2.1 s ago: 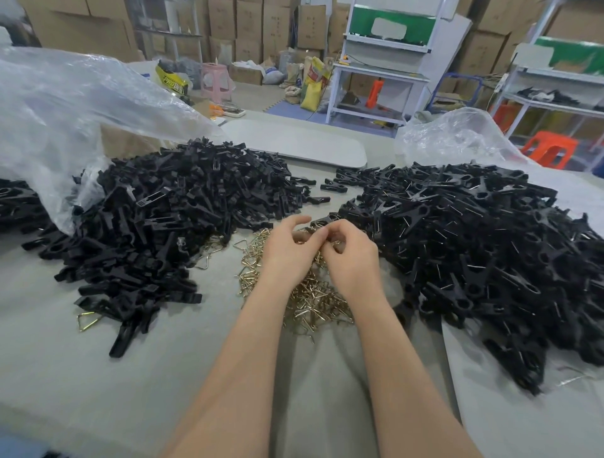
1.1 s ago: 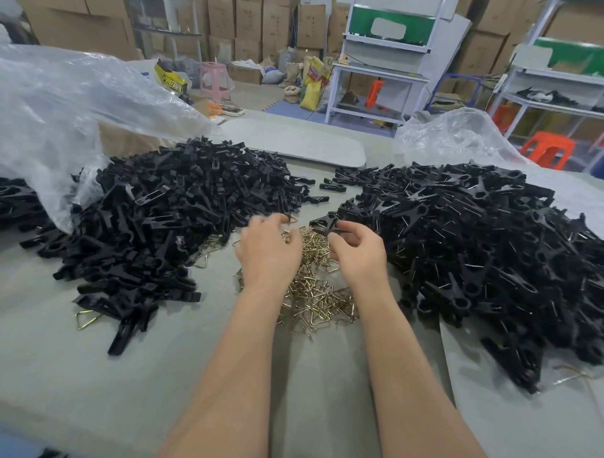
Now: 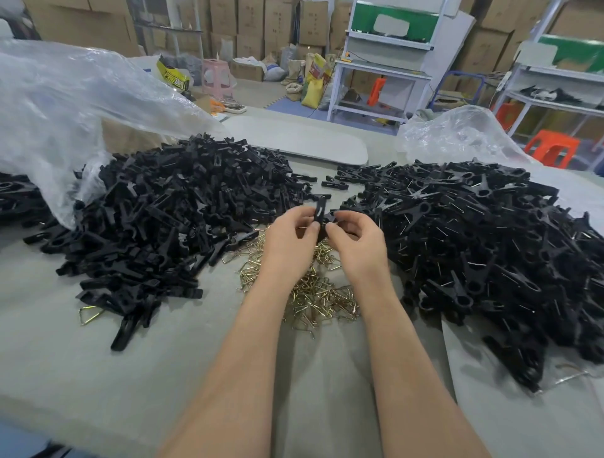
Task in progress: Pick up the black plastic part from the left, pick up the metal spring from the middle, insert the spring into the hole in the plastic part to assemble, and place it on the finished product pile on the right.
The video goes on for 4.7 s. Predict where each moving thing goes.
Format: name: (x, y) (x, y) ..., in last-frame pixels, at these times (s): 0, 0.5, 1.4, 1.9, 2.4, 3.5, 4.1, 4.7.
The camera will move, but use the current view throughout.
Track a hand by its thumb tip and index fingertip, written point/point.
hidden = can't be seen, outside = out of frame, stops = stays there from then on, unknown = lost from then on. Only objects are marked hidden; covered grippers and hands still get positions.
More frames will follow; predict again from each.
black plastic clip half: (329, 219) (333, 219) (329, 217) (328, 217) (329, 217) (330, 217) (339, 205) (335, 207)
left hand: (315, 220)/(320, 204) (321, 225)/(322, 210) (323, 220)/(320, 217) (325, 224)/(323, 221) (326, 223)/(324, 219) (326, 224)/(323, 222) (316, 210)/(315, 199) (316, 209)/(314, 195)
right hand: (326, 223)/(332, 213) (331, 224)/(332, 210) (330, 221)/(335, 210) (329, 223)/(330, 212) (329, 223)/(332, 213) (328, 224)/(332, 220) (335, 212)/(346, 194) (333, 213)/(340, 195)

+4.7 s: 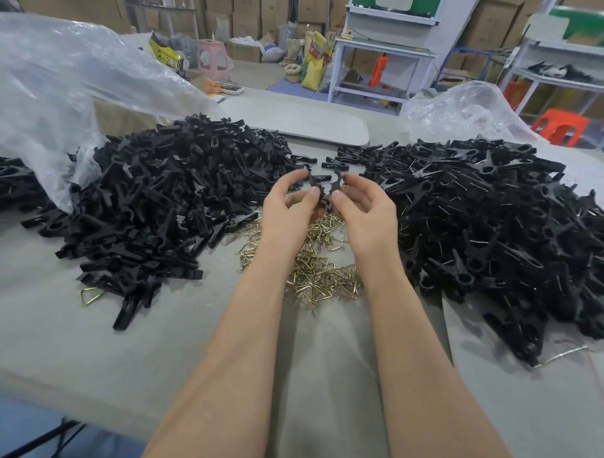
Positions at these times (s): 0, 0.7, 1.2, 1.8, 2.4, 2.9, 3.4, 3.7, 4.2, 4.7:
black plastic clip half: (335, 186) (332, 191) (333, 206) (273, 181) (295, 180) (337, 200) (338, 211) (342, 229) (344, 228) (321, 194)
black plastic clip half: (314, 187) (321, 190) (328, 201) (269, 179) (291, 177) (327, 192) (336, 203) (339, 220) (342, 218) (313, 188)
brass wire spring: hidden hidden hidden (300, 262) (321, 215) (347, 191) (351, 204) (348, 220) (352, 221) (359, 216)
left hand: (315, 188)/(313, 174) (323, 192)/(335, 180) (333, 198)/(335, 191) (269, 171)/(278, 180) (293, 186)/(295, 187) (334, 209)/(328, 197) (327, 222)/(330, 206) (336, 231)/(337, 214) (342, 232)/(342, 217) (318, 197)/(313, 189)
right hand: (332, 192)/(340, 174) (332, 196)/(334, 180) (334, 198)/(322, 195) (291, 258)/(305, 243) (322, 213)/(325, 237) (354, 198)/(348, 185) (351, 200)/(357, 187) (347, 215)/(356, 203) (352, 217)/(357, 205) (374, 212)/(354, 208)

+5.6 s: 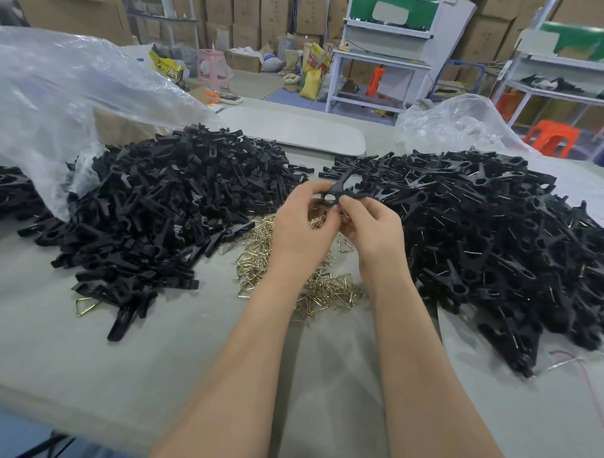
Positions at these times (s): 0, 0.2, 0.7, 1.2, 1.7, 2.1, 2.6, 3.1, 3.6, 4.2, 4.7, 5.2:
black plastic clip half: (340, 195) (341, 200) (338, 207) (348, 196) (340, 193) (349, 193) (345, 199) (350, 194) (347, 195) (338, 199) (320, 216) (334, 200)
black plastic clip half: (338, 186) (336, 188) (328, 199) (326, 192) (326, 191) (337, 192) (324, 191) (332, 195) (331, 195) (324, 195) (312, 221) (326, 198)
left hand: (337, 204)/(342, 184) (334, 203)/(335, 198) (326, 203)/(333, 193) (325, 201)/(326, 190) (324, 199)/(324, 186) (327, 196)/(340, 181) (316, 201)/(319, 183) (326, 204)/(332, 184) (328, 202)/(334, 186) (323, 201)/(325, 190) (319, 209)/(322, 211) (328, 210)/(324, 199)
right hand: (339, 199)/(332, 203) (341, 203)/(338, 203) (334, 208)/(332, 213) (343, 196)/(340, 191) (336, 196)/(332, 187) (348, 192)/(341, 182) (338, 201)/(339, 199) (347, 195)/(347, 187) (343, 198)/(338, 192) (335, 206)/(333, 191) (334, 212)/(318, 197) (329, 201)/(324, 206)

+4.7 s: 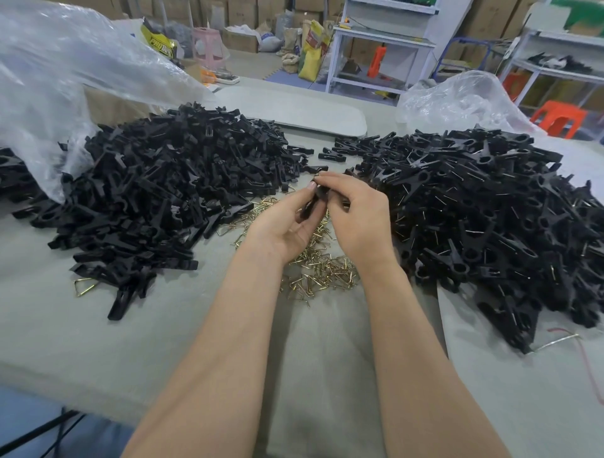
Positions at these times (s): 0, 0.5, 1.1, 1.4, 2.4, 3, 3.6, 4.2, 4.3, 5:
black plastic clip half: (320, 195) (334, 178) (340, 178) (337, 181) (337, 187) (335, 179) (336, 176) (333, 181) (334, 181) (329, 177)
black plastic clip half: (311, 201) (326, 177) (330, 178) (326, 178) (329, 187) (327, 178) (327, 175) (326, 180) (329, 179) (324, 172)
left hand: (319, 188)/(321, 190) (328, 189)/(324, 178) (326, 181)/(330, 172) (323, 181)/(321, 165) (328, 187)/(324, 178) (325, 185)/(328, 167) (325, 181)/(325, 163) (321, 178)/(328, 166) (325, 180)/(331, 169) (327, 185)/(318, 172)
right hand: (334, 192)/(318, 176) (329, 180)/(324, 184) (338, 180)/(330, 182) (336, 179)/(329, 179) (338, 182)/(331, 187) (336, 182)/(333, 173) (336, 179)/(334, 177) (338, 180)/(332, 174) (340, 182)/(329, 176) (366, 175)/(366, 161)

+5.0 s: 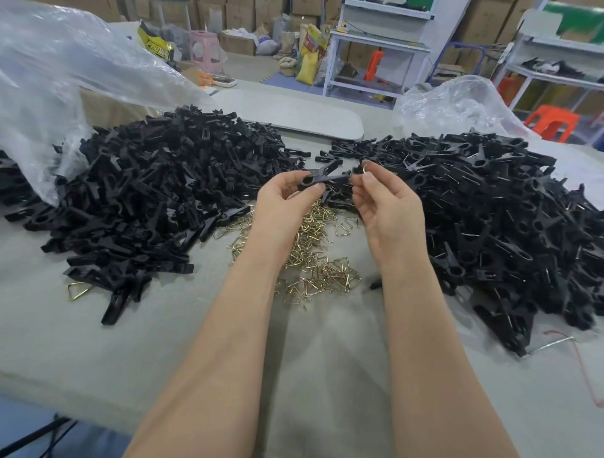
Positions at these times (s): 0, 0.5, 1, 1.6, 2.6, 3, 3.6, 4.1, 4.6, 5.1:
black plastic clip half: (326, 180) (346, 202) (327, 195) (331, 199) (263, 172) (264, 167) (287, 171) (294, 174) (304, 185) (306, 193)
black plastic clip half: (321, 175) (341, 193) (322, 187) (324, 191) (259, 169) (258, 165) (280, 169) (287, 171) (298, 178) (300, 183)
brass wire spring: (359, 171) (366, 180) (361, 177) (366, 186) hidden hidden hidden hidden hidden hidden
brass wire spring: hidden hidden hidden hidden hidden (297, 228) (312, 200) (327, 194) (333, 186) (333, 186)
left hand: (324, 188)/(315, 175) (345, 209)/(343, 197) (320, 198)/(319, 182) (324, 202)/(328, 189) (260, 170)/(253, 174) (265, 170)/(259, 173) (289, 180)/(280, 176) (293, 182)/(285, 175) (301, 191)/(294, 175) (293, 194)/(293, 178)
right hand: (363, 177)/(362, 164) (371, 180)/(366, 173) (368, 181)/(360, 172) (373, 184)/(369, 181) (308, 180)/(323, 149) (292, 233)/(299, 217) (316, 198)/(311, 199) (334, 198)/(330, 185) (342, 185)/(336, 181) (342, 183)/(337, 180)

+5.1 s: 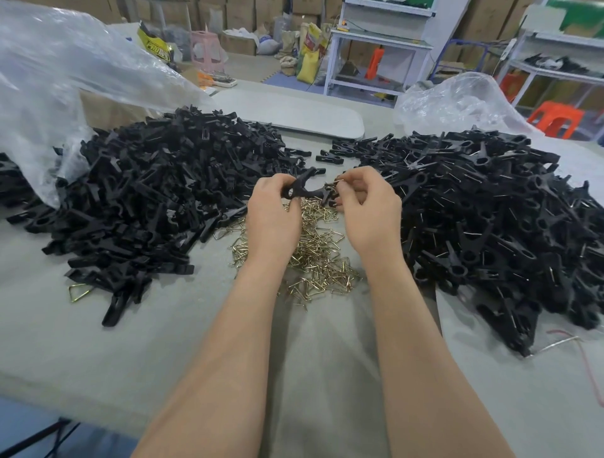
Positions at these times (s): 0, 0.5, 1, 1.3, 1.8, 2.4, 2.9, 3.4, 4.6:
black plastic clip half: (306, 193) (299, 196) (299, 197) (322, 197) (342, 212) (356, 205) (356, 198) (392, 156) hidden
black plastic clip half: (299, 183) (294, 185) (294, 186) (318, 187) (338, 205) (348, 197) (349, 191) (388, 151) hidden
brass wire spring: (333, 185) (331, 190) (327, 189) (334, 189) (346, 204) (358, 196) (353, 193) (390, 154) hidden
left hand: (293, 194)/(293, 177) (282, 196)/(283, 178) (279, 198)/(282, 177) (307, 199)/(313, 179) (335, 221)/(339, 206) (348, 216)/(351, 202) (350, 207)/(352, 187) (329, 180)/(306, 147) (312, 181)/(318, 170)
right hand: (342, 182)/(337, 179) (340, 186)/(333, 183) (334, 183)/(327, 183) (340, 184)/(342, 184) (345, 202)/(352, 210) (359, 181)/(346, 201) (346, 174)/(320, 209) (393, 138)/(378, 150) (315, 172)/(312, 168)

